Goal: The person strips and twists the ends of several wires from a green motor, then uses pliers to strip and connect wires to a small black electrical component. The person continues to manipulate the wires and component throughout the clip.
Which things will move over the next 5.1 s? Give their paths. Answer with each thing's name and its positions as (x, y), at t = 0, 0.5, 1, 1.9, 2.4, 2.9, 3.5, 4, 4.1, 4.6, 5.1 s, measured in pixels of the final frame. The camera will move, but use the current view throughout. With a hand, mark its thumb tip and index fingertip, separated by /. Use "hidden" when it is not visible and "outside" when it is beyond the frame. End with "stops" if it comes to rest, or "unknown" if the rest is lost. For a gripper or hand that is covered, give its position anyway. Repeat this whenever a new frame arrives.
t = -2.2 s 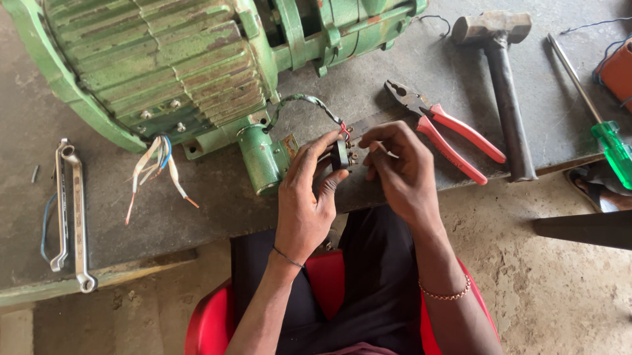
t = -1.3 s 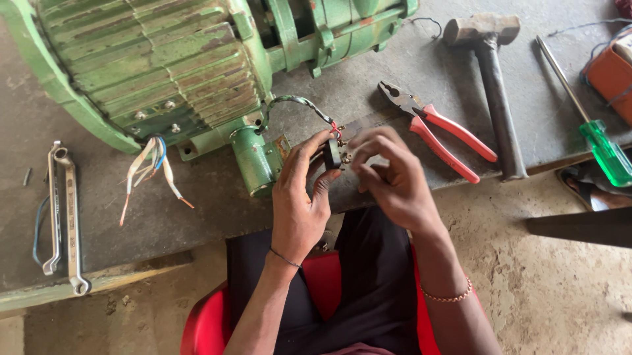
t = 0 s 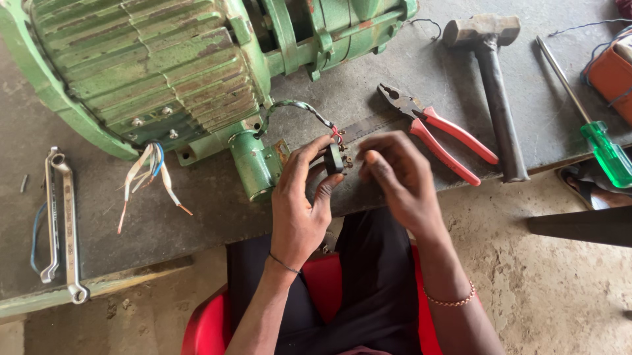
small black terminal block with brass studs: (336, 158) (336, 160) (336, 160) (336, 158) (337, 158) (337, 160) (338, 163) (319, 159) (321, 159) (338, 166) (340, 167)
left hand: (339, 173)/(329, 135) (340, 174)/(330, 136) (342, 176)/(331, 137) (343, 174)/(330, 136) (345, 174)/(331, 136) (343, 175)/(330, 137) (341, 178)/(331, 140) (320, 170)/(315, 136) (320, 170)/(317, 136) (343, 181)/(336, 146) (344, 182)/(338, 149)
right hand: (364, 161)/(360, 153) (357, 169)/(355, 156) (357, 168)/(354, 161) (359, 169)/(355, 151) (365, 164)/(364, 148) (357, 174)/(353, 156) (357, 177)/(355, 161) (351, 165)/(350, 153) (349, 164)/(349, 150) (350, 169)/(353, 157) (352, 172)/(353, 161)

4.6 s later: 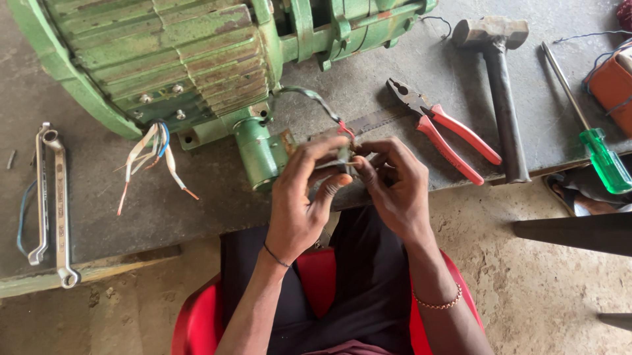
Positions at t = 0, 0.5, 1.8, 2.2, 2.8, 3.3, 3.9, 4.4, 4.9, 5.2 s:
small black terminal block with brass studs: (345, 159) (346, 159) hidden (320, 164) (333, 158) (331, 154) stops
left hand: (351, 173)/(346, 138) (351, 174)/(347, 141) (375, 181)/(371, 151) (336, 172)/(328, 143) (334, 170)/(332, 138) (328, 165)/(330, 133) stops
right hand: (355, 163)/(359, 150) (357, 166)/(358, 154) (319, 180)/(331, 167) (343, 172)/(350, 155) (355, 167)/(356, 152) (356, 165)/(356, 154) (354, 150)/(358, 135) (349, 151)/(355, 136) (348, 156)/(351, 146) (346, 153)/(351, 141)

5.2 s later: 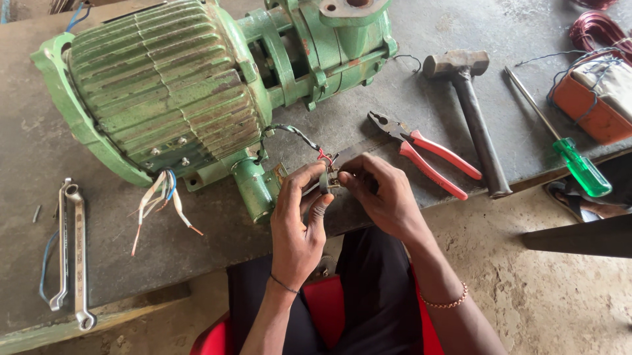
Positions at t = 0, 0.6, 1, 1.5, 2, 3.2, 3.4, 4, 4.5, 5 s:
right hand: (343, 180)/(346, 169) (347, 180)/(349, 168) (347, 182)/(348, 172) (349, 182)/(349, 171) (343, 186)/(348, 177) (348, 193)/(348, 183) (342, 195)/(344, 186) (348, 191)/(347, 182) (346, 196)/(345, 184) (349, 195)/(353, 189)

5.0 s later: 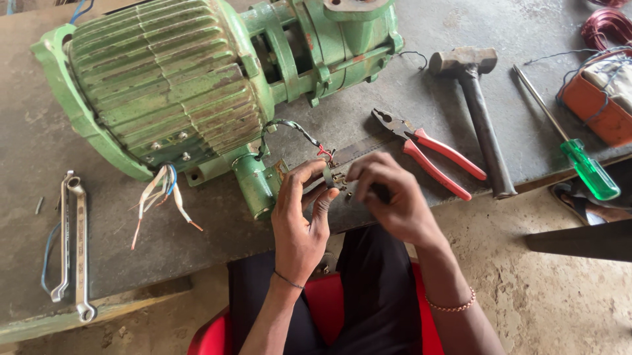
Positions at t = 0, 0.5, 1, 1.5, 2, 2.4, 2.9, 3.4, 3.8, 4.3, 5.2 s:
left hand: (335, 188)/(323, 164) (336, 187)/(323, 164) (334, 188)/(324, 163) (334, 187)/(323, 163) (335, 188)/(323, 163) (335, 187)/(323, 163) (333, 186)/(323, 162) (325, 188)/(324, 163) (333, 192)/(329, 167) (323, 190)/(320, 165) (321, 195)/(323, 167)
right hand: (351, 193)/(355, 187) (348, 192)/(351, 180) (347, 194)/(348, 181) (345, 196)/(349, 187) (345, 194)/(348, 180) (348, 190)/(351, 180) (361, 186)/(356, 178) (342, 190)/(348, 177) (346, 192)/(350, 178) (354, 178)/(359, 167) (338, 204)/(346, 188)

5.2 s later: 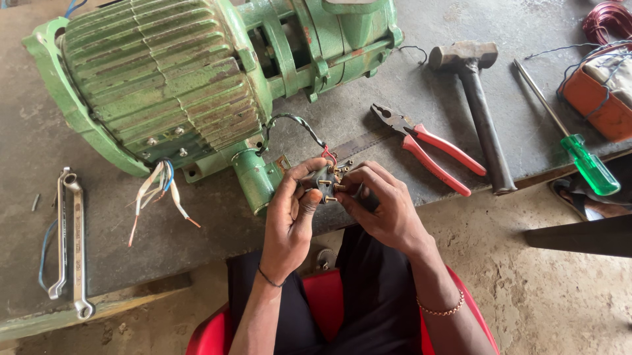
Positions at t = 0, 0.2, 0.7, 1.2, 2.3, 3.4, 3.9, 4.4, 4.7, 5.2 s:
small black terminal block with brass studs: (324, 183) (324, 184) (327, 182) (335, 182) (346, 187) (344, 186) (345, 184) (340, 182) (337, 182) (338, 187)
left hand: (320, 191)/(322, 163) (322, 193)/(320, 164) (329, 196)/(319, 164) (337, 197)/(329, 164) (342, 205)/(341, 177) (342, 201)/(337, 174) (345, 200)/(339, 175) (340, 195)/(335, 175) (338, 195)/(335, 172) (331, 196)/(329, 169)
right hand: (337, 200)/(345, 184) (339, 203)/(347, 188) (343, 194)/(348, 181) (360, 179)/(359, 173) (357, 183)/(360, 184) (359, 184)/(360, 174) (356, 182)/(355, 173) (360, 178)/(356, 167) (360, 173)/(357, 155) (351, 186)/(351, 173)

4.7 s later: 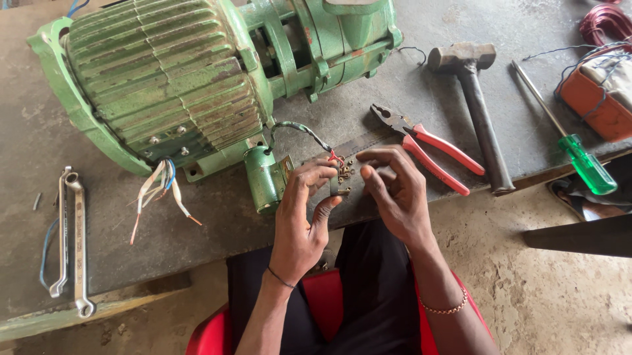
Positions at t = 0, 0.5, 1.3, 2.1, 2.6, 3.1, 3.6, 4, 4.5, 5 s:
small black terminal block with brass studs: (337, 181) (338, 186) (340, 186) (344, 190) (345, 190) (346, 194) (348, 196) (344, 191) (342, 190) (348, 196)
left hand: (338, 194)/(335, 171) (331, 195)/(330, 169) (335, 195)/(340, 165) (341, 200)/(353, 175) (348, 202)/(352, 176) (342, 201)/(353, 178) (341, 198)/(354, 181) (341, 193)/(348, 174) (340, 195)/(349, 175) (348, 201)/(352, 182)
right hand: (359, 172)/(357, 155) (351, 185)/(351, 172) (371, 178)/(367, 178) (357, 190)/(359, 178) (353, 192)/(357, 176) (355, 193)/(358, 179) (356, 197)/(359, 185) (353, 188)/(357, 170) (353, 191)/(354, 176) (362, 194)/(364, 182)

